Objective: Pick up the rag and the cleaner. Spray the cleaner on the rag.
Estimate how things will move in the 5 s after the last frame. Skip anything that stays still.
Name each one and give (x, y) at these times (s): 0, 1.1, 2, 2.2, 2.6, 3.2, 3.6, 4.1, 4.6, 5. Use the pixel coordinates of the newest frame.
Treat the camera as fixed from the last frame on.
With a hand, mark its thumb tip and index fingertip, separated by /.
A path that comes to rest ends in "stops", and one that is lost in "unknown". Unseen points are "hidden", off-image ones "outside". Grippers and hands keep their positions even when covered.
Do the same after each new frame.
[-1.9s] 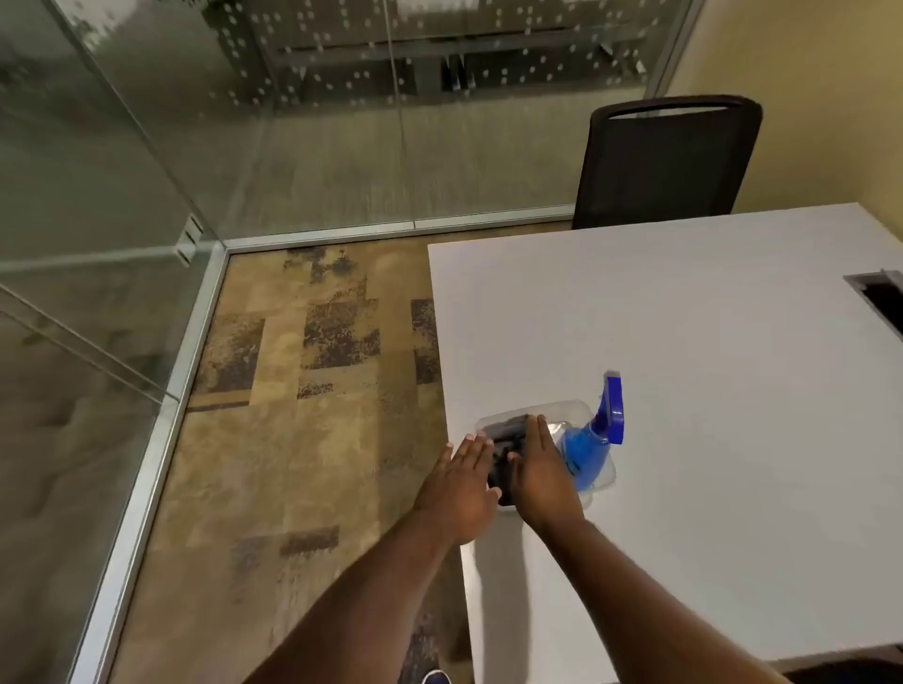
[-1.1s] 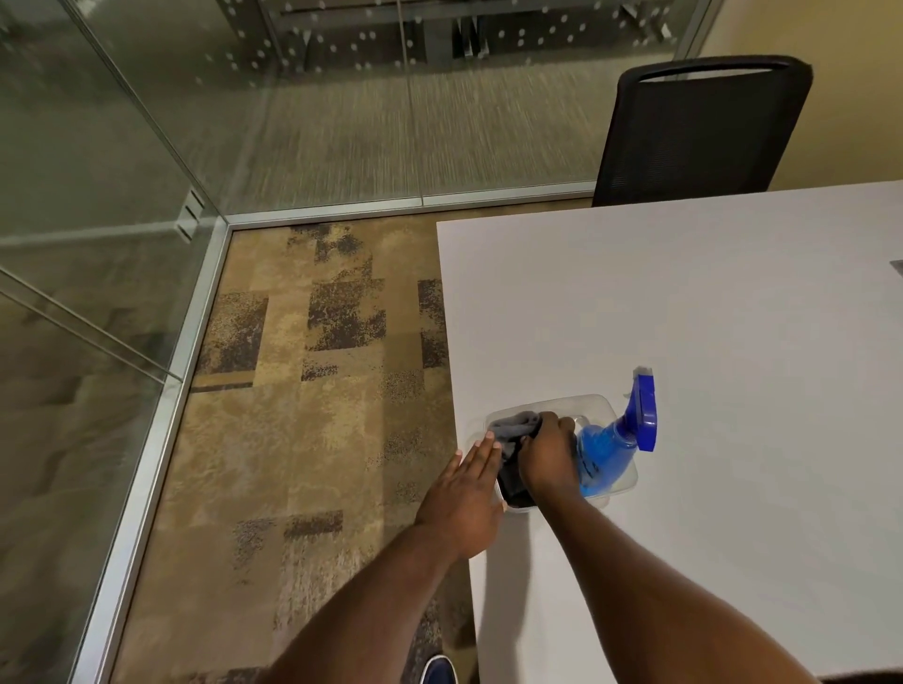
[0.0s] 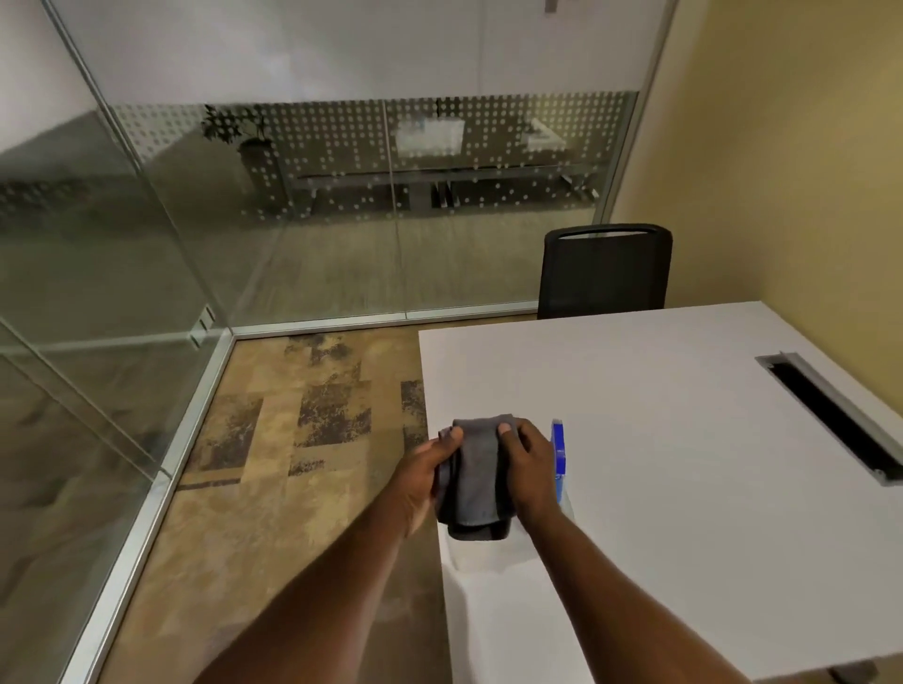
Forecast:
gray rag: (477, 477) (474, 438) (457, 426) (451, 423) (440, 435) (414, 420) (362, 399) (244, 349) (78, 286) outside
blue spray cleaner bottle: (559, 465) (559, 465) (559, 465) (559, 465) (541, 488) (527, 487) (478, 456) (411, 465) (343, 518) (216, 516)
left hand: (463, 434)/(477, 446) (465, 391)/(455, 399) (432, 400)/(447, 398) (427, 405)/(441, 397) (418, 414)/(426, 406) (384, 405)/(398, 399) (339, 373)/(352, 336) (239, 338)/(251, 276) (16, 242)/(70, 133) outside
right hand: (504, 425)/(495, 429) (525, 387)/(511, 395) (568, 429)/(590, 415) (543, 458)/(581, 440) (534, 459)/(544, 469) (522, 446)/(531, 435) (450, 388)/(458, 380) (346, 352)/(369, 371) (141, 347)/(205, 362) outside/(16, 336)

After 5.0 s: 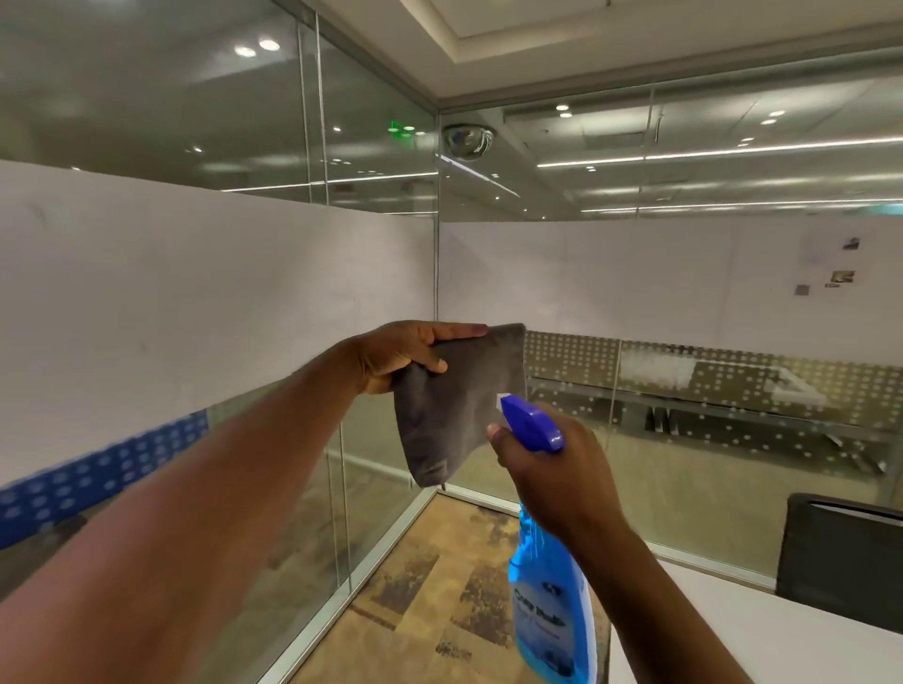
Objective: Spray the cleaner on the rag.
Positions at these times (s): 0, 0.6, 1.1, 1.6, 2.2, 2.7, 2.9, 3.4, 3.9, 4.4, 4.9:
gray rag: (457, 398) (441, 405) (448, 413) (455, 397) (472, 395) (477, 419) (477, 420) (495, 399) (491, 403) (489, 418) (531, 483)
blue spray cleaner bottle: (545, 561) (526, 548) (548, 528) (559, 581) (549, 582) (541, 546) (534, 543) (512, 590) (514, 634) (522, 649) (580, 660)
left hand: (449, 371)/(482, 336) (433, 375)/(471, 343) (439, 383)/(481, 355) (440, 368)/(478, 339) (457, 368)/(491, 336) (476, 394)/(516, 360) (479, 394)/(520, 361) (478, 383)/(517, 350) (473, 378)/(514, 346) (473, 392)/(513, 360) (520, 460)/(562, 431)
right hand: (497, 427)/(509, 452) (496, 422)/(505, 439) (519, 393)/(533, 429) (527, 456)/(536, 473) (507, 468)/(520, 482) (501, 418)/(515, 443) (503, 424)/(517, 447) (458, 459)/(475, 483) (463, 520)/(481, 533) (482, 537)/(500, 557) (555, 546)/(573, 569)

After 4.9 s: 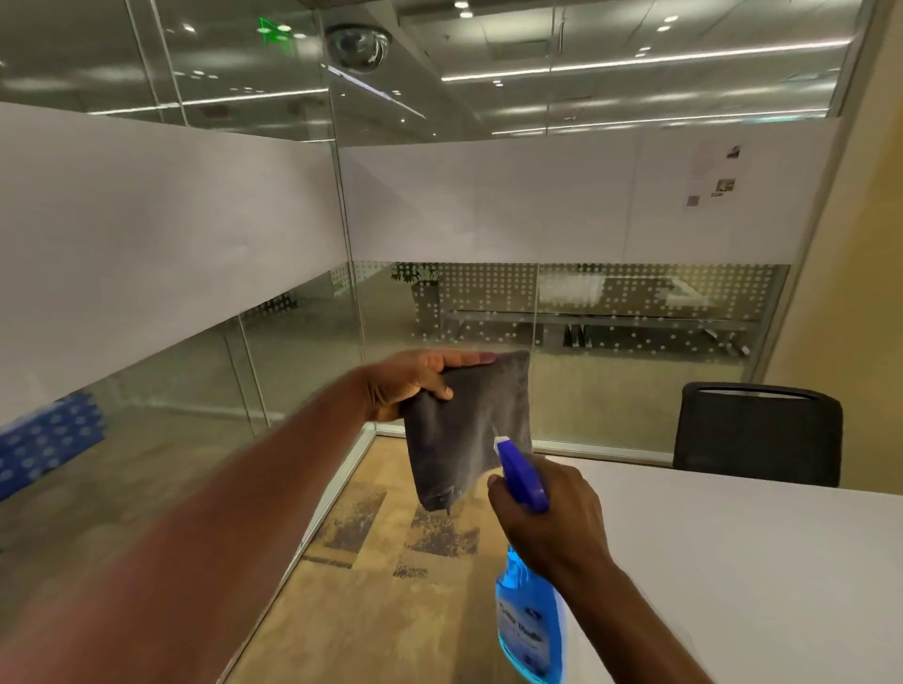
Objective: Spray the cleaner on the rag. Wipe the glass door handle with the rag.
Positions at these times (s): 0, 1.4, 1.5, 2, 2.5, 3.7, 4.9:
gray rag: (464, 422) (511, 518) (513, 516) (522, 507) (512, 512) outside outside
blue spray cleaner bottle: (526, 581) (681, 653) (682, 651) (683, 661) (683, 661) hidden hidden
left hand: (450, 400)/(491, 364) (499, 500)/(531, 470) (502, 497)/(531, 469) (509, 490)/(540, 460) (499, 492)/(531, 459) outside/(25, 455) outside
right hand: (494, 481)/(513, 500) (673, 584)/(696, 598) (674, 584)/(698, 597) (667, 601)/(724, 595) (667, 581)/(714, 570) (46, 525)/(62, 476) outside

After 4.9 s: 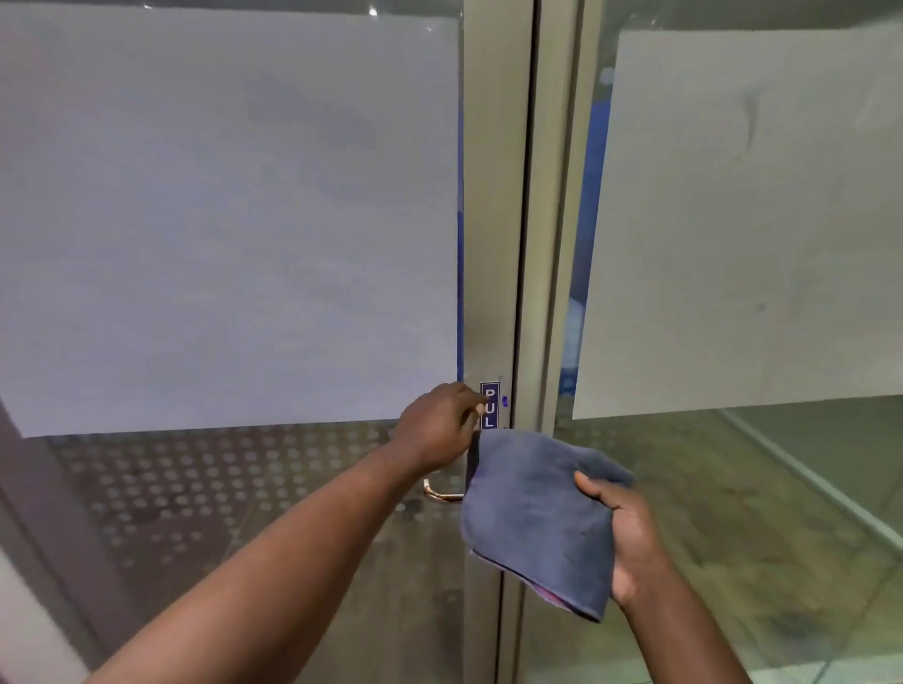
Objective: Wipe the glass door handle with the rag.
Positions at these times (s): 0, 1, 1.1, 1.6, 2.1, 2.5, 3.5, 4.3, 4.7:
gray rag: (540, 518) (497, 440) (500, 434) (499, 393) (506, 400) (501, 433) (502, 403) (493, 423) (488, 419)
left hand: (474, 408)/(484, 404) (446, 397)/(471, 364) stops
right hand: (577, 474)/(541, 477) (499, 429)/(509, 424) (489, 424)/(501, 421) (459, 387)/(494, 372) (472, 396)/(494, 385) (468, 428)/(498, 414) (473, 401)/(501, 386) (509, 408)/(505, 395) (513, 387)/(525, 378)

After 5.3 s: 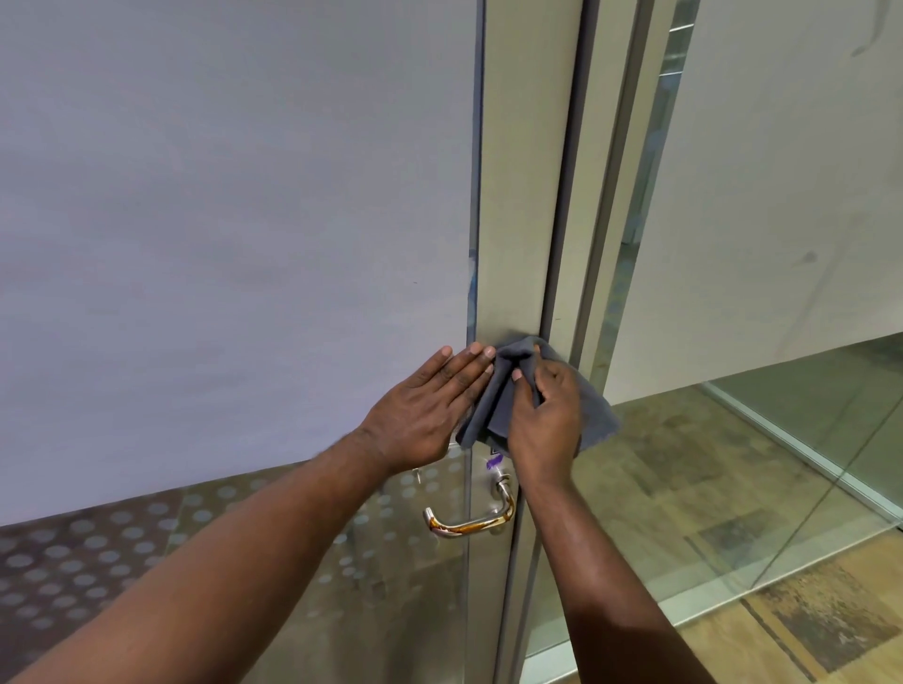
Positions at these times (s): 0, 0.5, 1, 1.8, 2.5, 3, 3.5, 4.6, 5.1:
gray rag: (519, 395) (512, 421) (513, 402) (542, 416) (544, 447) (525, 415) (527, 465) (534, 467) (540, 411)
right hand: (521, 374)/(522, 366) (514, 407)/(516, 395) (498, 394)/(518, 360) (487, 404)/(489, 386) (488, 442)/(489, 418) (514, 404)/(517, 382) (507, 457)/(498, 442) (494, 476)/(484, 454) (486, 406)/(487, 390)

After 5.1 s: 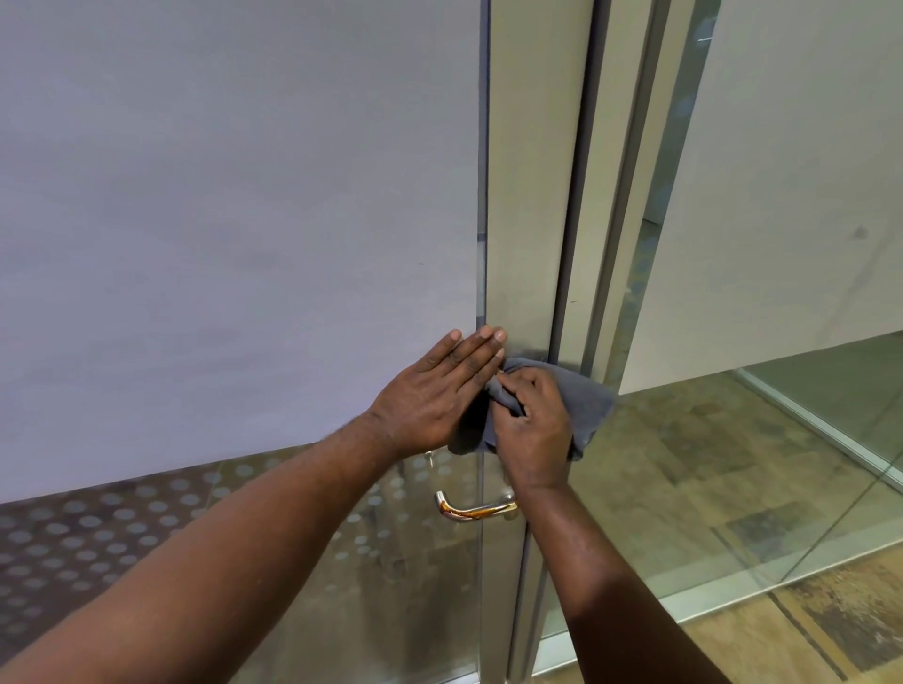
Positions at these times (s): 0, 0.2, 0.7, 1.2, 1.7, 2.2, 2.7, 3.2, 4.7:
gray rag: (553, 398) (545, 439) (545, 437) (530, 422) (544, 463) (546, 471) (622, 509) (644, 498) (603, 491)
left hand: (471, 386)/(497, 342) (463, 388)/(497, 341) (458, 387)/(497, 340) (463, 386)/(499, 342) (456, 387)/(497, 341) (462, 394)/(500, 345) (591, 441)/(584, 384) (633, 437)/(609, 447) (580, 475)/(562, 465)
right hand: (497, 392)/(499, 375) (490, 440)/(495, 424) (515, 439)/(507, 414) (517, 415)/(526, 395) (508, 468)/(499, 451) (549, 448)/(553, 437) unknown

